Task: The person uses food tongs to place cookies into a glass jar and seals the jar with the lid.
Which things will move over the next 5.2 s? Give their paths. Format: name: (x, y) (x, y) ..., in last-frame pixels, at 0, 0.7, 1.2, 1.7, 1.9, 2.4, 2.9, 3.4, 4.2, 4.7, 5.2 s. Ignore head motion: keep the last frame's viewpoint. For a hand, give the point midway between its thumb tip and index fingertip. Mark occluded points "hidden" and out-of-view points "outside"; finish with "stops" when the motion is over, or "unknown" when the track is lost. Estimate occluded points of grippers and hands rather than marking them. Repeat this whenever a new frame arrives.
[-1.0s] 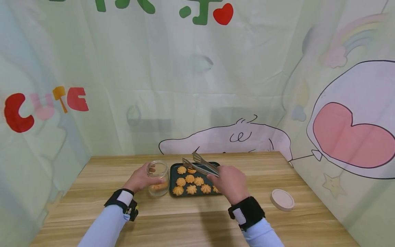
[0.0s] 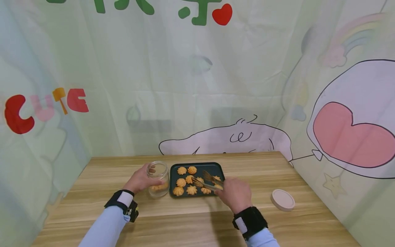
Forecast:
metal food tongs: (210, 182) (216, 182) (214, 181) (215, 180) (215, 179) (216, 177) (214, 172) (208, 167) (191, 162) (176, 163) (175, 164)
orange swirl cookie: (199, 182) (202, 178) (203, 178) (204, 177) (204, 176) (204, 174) (202, 170) (197, 163) (177, 158) (162, 159) hidden
right hand: (225, 194) (229, 193) (227, 193) (227, 192) (228, 191) (229, 189) (226, 183) (222, 180) (205, 174) (193, 175) (192, 176)

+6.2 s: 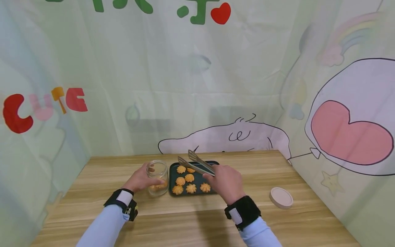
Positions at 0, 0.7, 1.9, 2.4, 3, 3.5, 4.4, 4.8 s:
metal food tongs: (198, 164) (220, 171) (226, 182) (225, 182) (224, 182) (225, 181) (223, 178) (220, 174)
orange swirl cookie: (215, 179) (215, 179) (216, 178) (215, 177) (214, 176) (214, 176) (212, 173) (208, 169)
right hand: (213, 178) (233, 184) (238, 194) (236, 193) (235, 192) (235, 189) (234, 186) (232, 184)

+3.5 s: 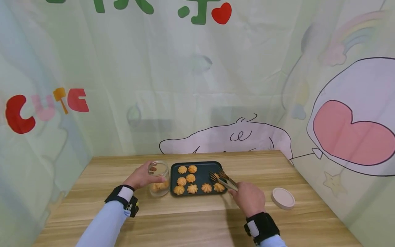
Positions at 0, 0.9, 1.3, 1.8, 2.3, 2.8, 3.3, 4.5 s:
metal food tongs: (226, 182) (224, 178) (221, 175) (216, 170) (209, 167) (201, 164) (187, 162) (179, 163)
orange swirl cookie: (215, 176) (213, 173) (210, 170) (205, 165) (198, 161) (188, 159) (174, 158) hidden
right hand: (237, 190) (236, 186) (233, 184) (230, 179) (223, 178) (215, 174) (202, 171) (194, 171)

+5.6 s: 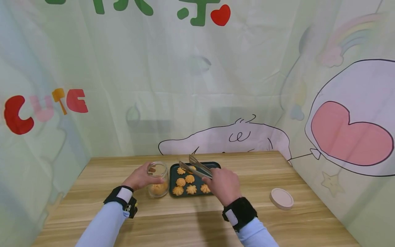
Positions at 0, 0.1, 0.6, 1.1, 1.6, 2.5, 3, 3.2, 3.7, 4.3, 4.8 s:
metal food tongs: (197, 169) (199, 170) (200, 177) (200, 179) (200, 180) (204, 182) (206, 183) (206, 182) (208, 180) (207, 176) (206, 171)
orange swirl cookie: (189, 178) (189, 178) (189, 178) (190, 179) (191, 179) (194, 179) (195, 179) (196, 179) (197, 177) (196, 173) (194, 167)
right hand: (212, 181) (213, 183) (214, 189) (214, 191) (213, 191) (217, 189) (218, 189) (218, 188) (220, 188) (220, 185) (219, 179)

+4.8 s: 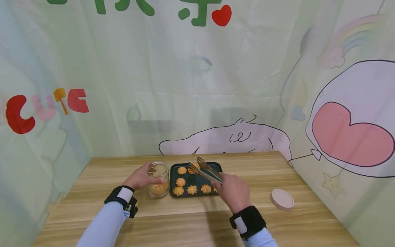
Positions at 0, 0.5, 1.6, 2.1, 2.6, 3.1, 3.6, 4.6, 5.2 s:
metal food tongs: (207, 171) (203, 165) (180, 162) (173, 164) (179, 163) (192, 165) (206, 169) (229, 186) (229, 187)
orange swirl cookie: (195, 167) (190, 161) (167, 157) (160, 161) hidden hidden hidden hidden hidden
right hand: (220, 179) (215, 176) (195, 171) (189, 174) (194, 171) (205, 175) (220, 181) (241, 198) (240, 199)

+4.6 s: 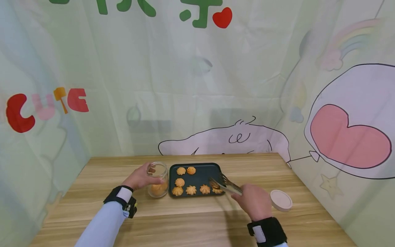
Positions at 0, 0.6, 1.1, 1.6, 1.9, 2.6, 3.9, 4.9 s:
metal food tongs: (228, 186) (228, 188) (227, 187) (227, 187) (227, 186) (226, 187) (222, 184) (221, 182)
orange swirl cookie: (217, 189) (216, 185) (216, 183) (215, 182) (215, 181) (214, 183) (211, 181) (209, 180)
right hand: (240, 198) (239, 199) (237, 197) (237, 195) (236, 195) (237, 198) (233, 194) (232, 193)

